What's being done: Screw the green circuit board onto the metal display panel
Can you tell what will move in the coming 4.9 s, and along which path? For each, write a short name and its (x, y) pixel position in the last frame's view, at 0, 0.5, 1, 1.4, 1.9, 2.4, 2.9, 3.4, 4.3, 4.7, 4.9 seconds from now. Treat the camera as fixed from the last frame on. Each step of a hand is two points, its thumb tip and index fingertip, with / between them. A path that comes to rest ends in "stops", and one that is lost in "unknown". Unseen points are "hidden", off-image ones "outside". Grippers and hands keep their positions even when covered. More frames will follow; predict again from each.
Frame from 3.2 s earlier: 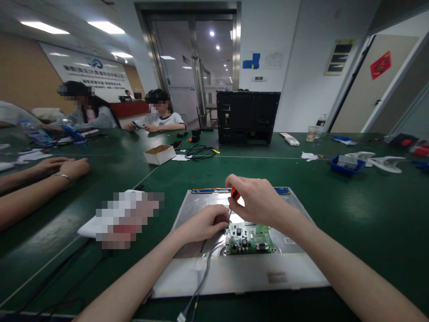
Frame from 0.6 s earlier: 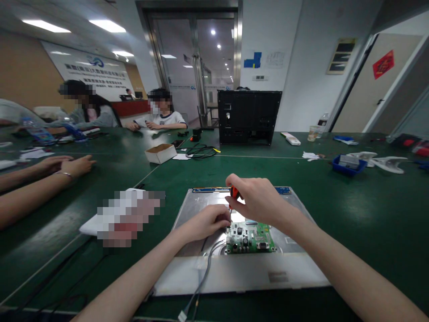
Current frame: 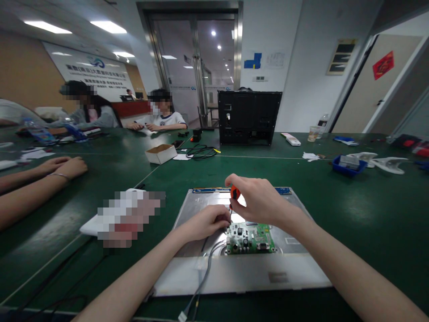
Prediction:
orange and black screwdriver: (235, 195) (235, 195) (235, 195) (242, 186) (243, 184) (243, 191) (249, 193) (246, 197) (237, 212) (236, 214) (235, 215)
left hand: (227, 224)/(229, 226) (228, 224)/(229, 226) (227, 225)/(229, 226) (223, 217)/(227, 217) (226, 214)/(225, 213) (225, 215)/(223, 219) (230, 250)/(230, 248) (230, 260)/(231, 260) (228, 257)/(227, 254) stops
right hand: (235, 201)/(227, 190) (235, 200)/(228, 191) (234, 198)/(229, 190) (239, 187)/(235, 178) (239, 185)/(236, 176) (240, 193)/(235, 186) (245, 199)/(241, 191) (242, 203)/(236, 197) (232, 221)/(225, 211) stops

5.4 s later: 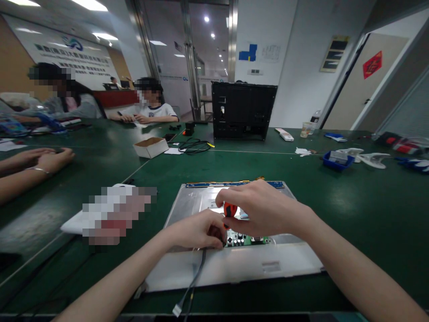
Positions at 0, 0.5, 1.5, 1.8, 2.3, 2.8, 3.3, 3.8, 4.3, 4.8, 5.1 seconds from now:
right hand: (229, 219)/(220, 212) (228, 219)/(223, 216) (223, 224)/(219, 219) (229, 230)/(221, 220) (225, 222)/(217, 213) (226, 222)/(216, 212) (230, 223)/(216, 212) (228, 227)/(215, 214) (225, 225)/(218, 213) (225, 221)/(218, 212) (230, 229)/(218, 215)

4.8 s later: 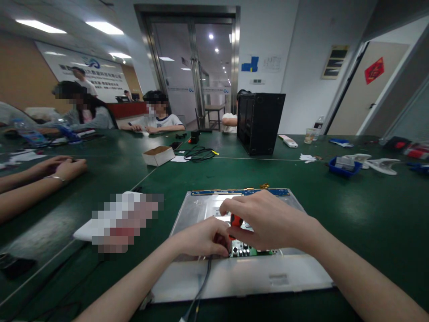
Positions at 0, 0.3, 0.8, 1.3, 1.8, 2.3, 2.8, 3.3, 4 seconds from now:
right hand: (232, 229)/(224, 220) (236, 237)/(224, 223) (231, 233)/(228, 225) (237, 231)/(227, 223) (241, 239)/(229, 231) (233, 235)/(228, 226) (234, 232)/(233, 226) (236, 230)/(226, 221) (239, 233)/(232, 231)

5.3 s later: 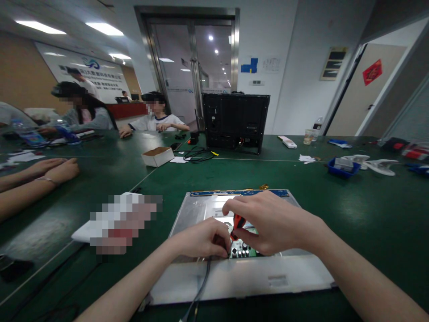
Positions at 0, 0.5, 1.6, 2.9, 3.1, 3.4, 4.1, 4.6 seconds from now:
left hand: (225, 261)/(228, 262) (226, 238)/(225, 241) (225, 259)/(226, 260) stops
right hand: (237, 233)/(226, 221) (234, 232)/(230, 223) (237, 232)/(226, 224) (234, 231)/(228, 225) (236, 238)/(233, 230) (237, 234)/(227, 227) (234, 230)/(228, 225) (237, 235)/(229, 231)

